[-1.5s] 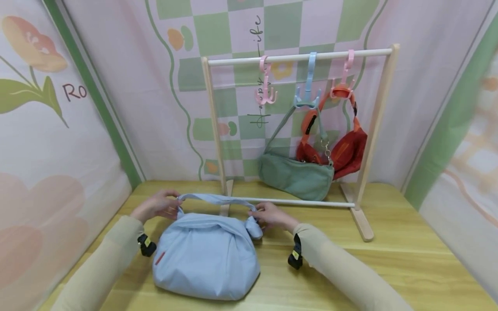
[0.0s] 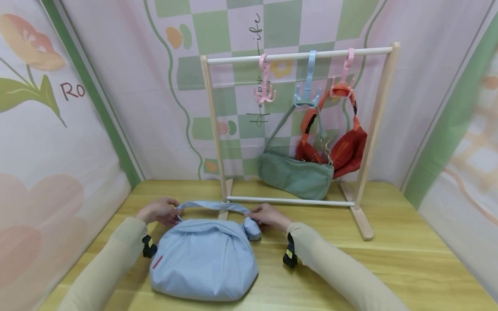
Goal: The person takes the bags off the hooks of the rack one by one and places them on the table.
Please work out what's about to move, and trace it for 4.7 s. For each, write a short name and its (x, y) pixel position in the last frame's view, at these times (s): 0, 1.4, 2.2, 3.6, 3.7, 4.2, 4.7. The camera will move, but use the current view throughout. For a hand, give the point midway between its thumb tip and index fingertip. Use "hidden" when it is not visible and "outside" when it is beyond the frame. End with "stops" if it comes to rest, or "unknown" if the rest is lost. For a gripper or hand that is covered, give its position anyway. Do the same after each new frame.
left hand: (192, 212) (191, 213) (196, 200) (231, 175) (233, 173) (243, 164) (251, 152)
right hand: (257, 216) (259, 216) (272, 207) (300, 190) (301, 189) (308, 181) (316, 173)

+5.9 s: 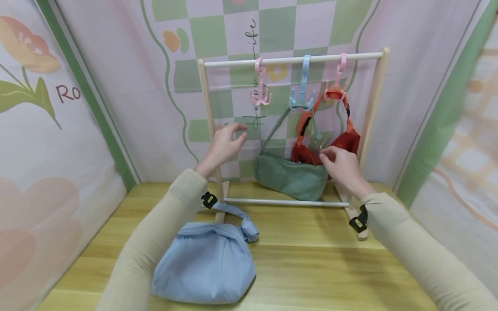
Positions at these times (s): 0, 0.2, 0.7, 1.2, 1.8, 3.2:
left hand: (257, 130) (258, 125) (261, 113) (267, 99) (280, 88) (303, 69)
right hand: (330, 152) (332, 149) (335, 140) (336, 131) (334, 125) (330, 118)

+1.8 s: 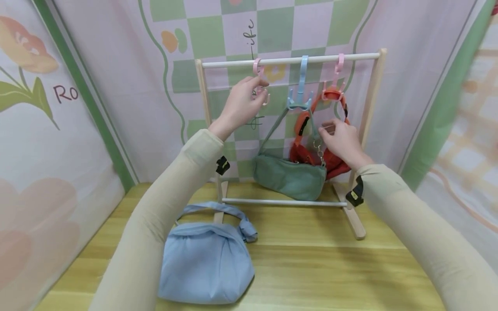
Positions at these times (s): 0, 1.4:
left hand: (278, 88) (301, 69)

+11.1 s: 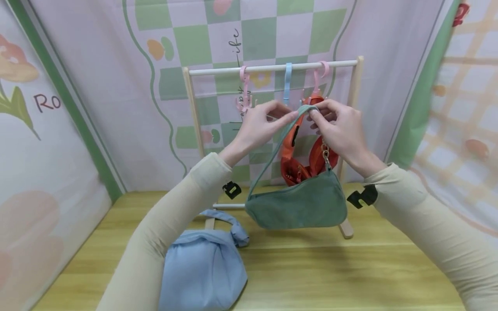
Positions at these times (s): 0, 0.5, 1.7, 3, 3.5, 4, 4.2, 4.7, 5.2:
green shoulder bag: (297, 206) (298, 208) (298, 213) (291, 215) (289, 214) stops
left hand: (305, 115) (306, 139) (295, 139) (275, 143) (269, 145) (265, 147) (263, 148) (258, 150) (256, 151)
right hand: (321, 110) (323, 111) (330, 128) (332, 142) (335, 144) (339, 141) (337, 144) (338, 151) (344, 154)

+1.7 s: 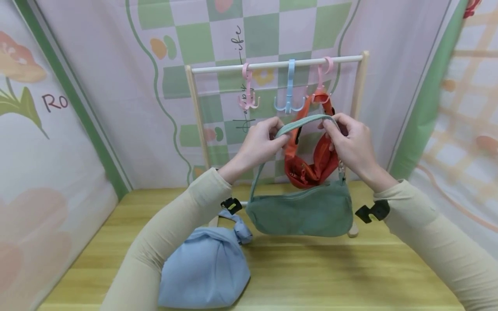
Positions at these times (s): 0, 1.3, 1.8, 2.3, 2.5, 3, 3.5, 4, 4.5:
green shoulder bag: (300, 212) (293, 214) (292, 212) (291, 210) (289, 210) (292, 208) (290, 210) (288, 205) (285, 202)
left hand: (297, 137) (278, 141) (272, 143) (267, 145) (265, 146) (260, 148) (258, 149) (253, 149) (250, 147)
right hand: (333, 126) (335, 140) (338, 142) (342, 139) (341, 142) (342, 149) (348, 152) (348, 156) (352, 152)

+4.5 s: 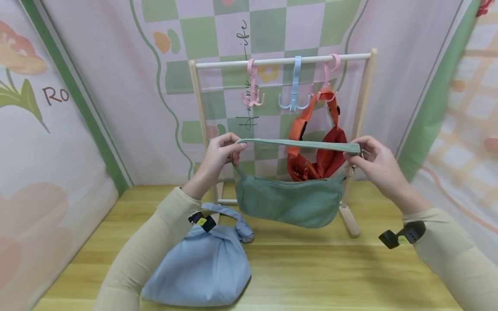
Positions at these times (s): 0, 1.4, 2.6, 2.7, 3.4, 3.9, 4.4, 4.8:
green shoulder bag: (289, 201) (291, 207) (292, 220) (292, 223) (293, 234) (296, 236) (296, 233) (300, 249)
left hand: (254, 145) (251, 150) (254, 166) (254, 168) (252, 184) (247, 186) (257, 187) (248, 194)
right hand: (358, 152) (357, 154) (358, 168) (358, 169) (356, 179) (355, 184) stops

